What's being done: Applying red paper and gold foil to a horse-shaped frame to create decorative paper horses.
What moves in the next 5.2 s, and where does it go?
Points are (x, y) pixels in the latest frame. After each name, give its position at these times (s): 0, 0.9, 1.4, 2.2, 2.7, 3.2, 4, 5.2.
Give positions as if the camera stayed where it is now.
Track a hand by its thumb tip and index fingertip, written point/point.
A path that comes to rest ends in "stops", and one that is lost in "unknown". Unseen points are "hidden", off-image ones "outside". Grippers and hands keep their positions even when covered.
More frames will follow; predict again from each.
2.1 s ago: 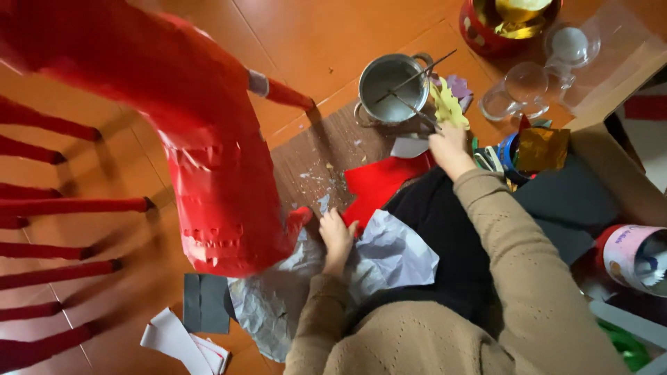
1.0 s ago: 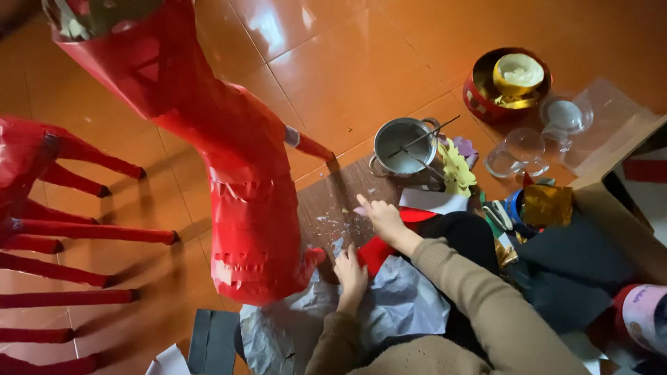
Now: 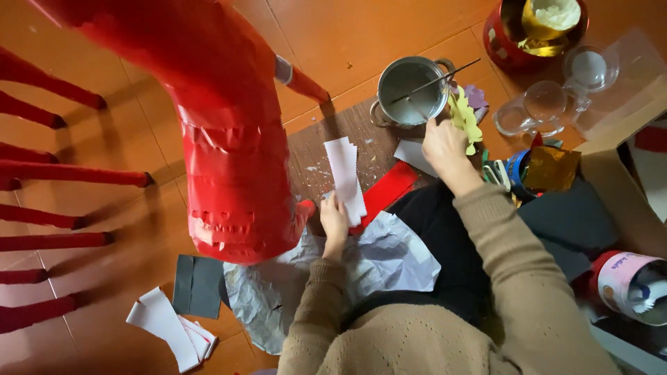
thin glue stick: (419, 108) (360, 139) (326, 182) (371, 244) (349, 204) (319, 182) (332, 178) (347, 141)
red paper strip with white back: (342, 177) (328, 187) (335, 192) (332, 190) (335, 192) (330, 195) (333, 194) (323, 189)
left hand: (340, 202)/(334, 191) (339, 203)/(331, 196) (342, 208)/(338, 203) (337, 214)/(340, 211) (340, 215)/(344, 212) (339, 216)/(339, 213) (338, 213)/(342, 211) (327, 228)/(332, 217)
right hand: (430, 135)/(431, 127) (387, 163)/(379, 159) (363, 193)/(351, 187) (395, 260)/(389, 252) (389, 229)/(376, 213) (352, 199)/(339, 188) (367, 199)/(350, 185) (376, 163)/(367, 150)

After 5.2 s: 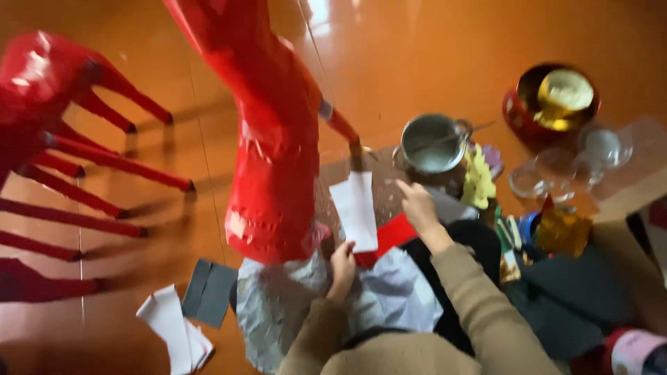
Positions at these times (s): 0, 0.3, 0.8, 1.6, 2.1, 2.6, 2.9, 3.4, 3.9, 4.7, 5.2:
thin glue stick: (384, 168) (445, 162) (455, 169) stops
red paper strip with white back: (351, 214) (355, 206) (347, 180) outside outside outside outside outside outside outside hidden
left hand: (349, 251)/(355, 242) (360, 235)/(360, 231) (313, 203)/(308, 194) outside outside outside outside outside outside (185, 257)/(192, 245) (335, 248)/(331, 237)
right hand: (405, 196)/(398, 183) (466, 181)/(459, 176) (376, 190)/(372, 185) outside outside outside outside outside outside (351, 106)/(339, 94) (326, 129)/(321, 119)

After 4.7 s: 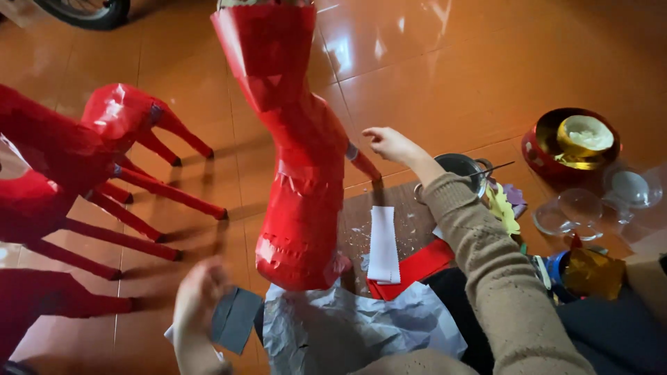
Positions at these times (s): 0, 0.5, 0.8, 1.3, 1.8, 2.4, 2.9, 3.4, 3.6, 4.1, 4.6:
red paper horse with woven head and gold muzzle: (307, 151) (309, 162) (294, 142) (319, 121) (346, 153) (339, 155) stops
thin glue stick: (469, 202) (469, 202) (469, 202) (469, 202) (469, 202) (469, 202) (450, 208) (440, 206) (446, 210) (386, 249) (356, 244)
red paper strip with white back: (384, 244) (384, 244) (384, 244) (384, 244) (384, 244) (384, 244) (384, 244) (378, 250) (366, 247) (360, 250) (360, 254)
left hand: (222, 270)/(228, 260) (354, 274)/(350, 263) (304, 268)/(300, 252) (356, 230)/(323, 209) (339, 237)/(330, 220) (330, 240)/(319, 221) (365, 254)/(362, 255) (370, 271)/(360, 270) (369, 270)/(349, 265) (365, 276)/(364, 268) (369, 277)/(368, 273)
right hand: (371, 144)/(360, 133) (348, 163)/(344, 155) (346, 166)/(346, 152) (316, 191)/(329, 178) (386, 225)/(406, 193) (409, 222)/(412, 196) (466, 224)/(465, 221) (449, 228)/(438, 232) (455, 226)/(444, 228) (417, 267)/(412, 261) (366, 253)/(373, 262)

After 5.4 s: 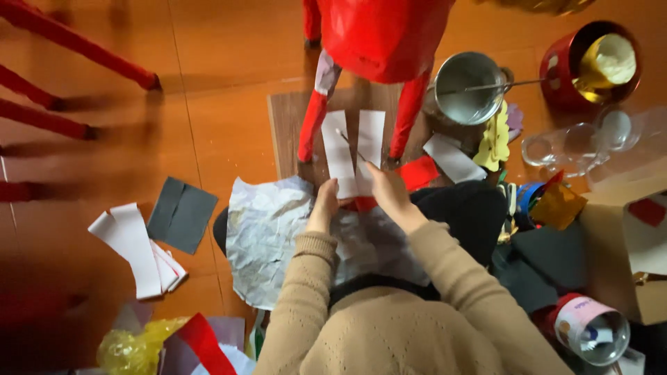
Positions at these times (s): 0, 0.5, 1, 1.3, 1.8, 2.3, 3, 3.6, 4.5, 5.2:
thin glue stick: (352, 147) (360, 138) (357, 147) (356, 145) (486, 123) (518, 137) stops
red paper strip with white back: (339, 154) (337, 154) (336, 150) (339, 148) (366, 176) (421, 192) hidden hidden hidden hidden
left hand: (338, 176)/(337, 180) (334, 181)/(332, 181) (329, 184)/(337, 174) (336, 181)/(340, 173) (356, 157)/(357, 151) (389, 162)/(397, 158) unknown
right hand: (378, 178)/(368, 166) (377, 161)/(367, 149) (375, 167)/(367, 161) (372, 163)/(369, 159) (495, 145)/(490, 136) (428, 162)/(429, 156) unknown

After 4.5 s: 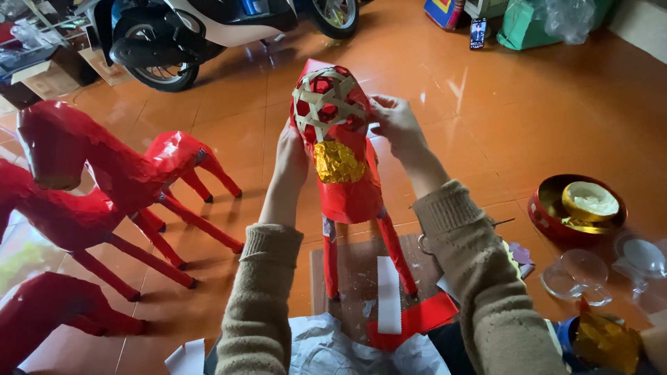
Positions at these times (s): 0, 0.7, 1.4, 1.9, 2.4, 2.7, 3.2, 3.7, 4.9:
thin glue stick: (468, 254) (468, 254) (468, 254) (472, 253) (456, 259) (440, 251) (404, 302) (365, 279) (363, 280)
red paper strip with white back: (389, 295) (389, 295) (389, 295) (397, 304) (398, 303) (374, 292) (375, 303) stops
left hand: (299, 111)/(309, 102) (286, 129)/(278, 108) (335, 273)/(339, 276) (393, 334)/(376, 320) (384, 324)/(375, 320) (368, 316)/(364, 317) (376, 331)/(377, 324) (389, 343)/(386, 329) (374, 323)/(377, 328)
right hand: (362, 101)/(357, 103) (369, 131)/(366, 97) (428, 292)/(425, 284) (478, 275)/(483, 263) (469, 286)/(470, 286) (452, 280)/(440, 283) (444, 329)/(435, 326) (391, 306)/(384, 296) (387, 310)/(379, 299)

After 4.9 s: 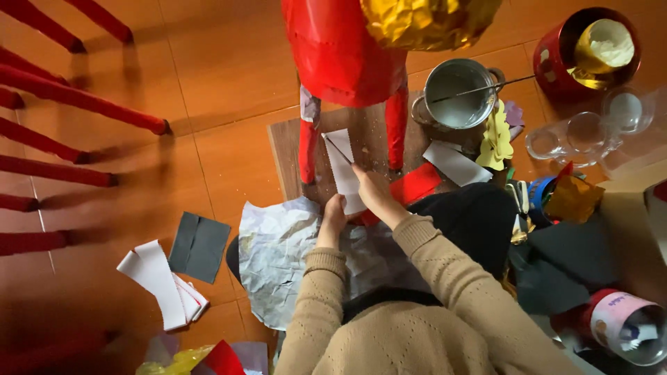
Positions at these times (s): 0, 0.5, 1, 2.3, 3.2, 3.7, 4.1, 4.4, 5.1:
red paper horse with woven head and gold muzzle: (344, 52) (344, 52) (344, 52) (344, 52) (319, 24) (310, 21) (317, 12) (313, 12) (308, 16)
thin glue stick: (339, 150) (356, 167) (355, 167) (454, 117) (460, 123) stops
red paper strip with white back: (344, 171) (342, 170) (337, 169) (339, 172) (354, 206) (348, 186) (348, 163) (356, 169) (351, 169)
left hand: (347, 190)/(349, 193) (344, 189)/(341, 192) (332, 203)/(339, 193) (328, 211)/(336, 198) (336, 203)/(337, 192) (307, 151)/(309, 142) (308, 145)/(307, 137) (314, 142)/(314, 137) (309, 146)/(311, 139)
right hand: (364, 179)/(354, 167) (379, 187)/(371, 178) (388, 196)/(379, 184) (459, 149)/(461, 131) (369, 71)/(384, 22) (362, 71)/(380, 23) outside outside outside

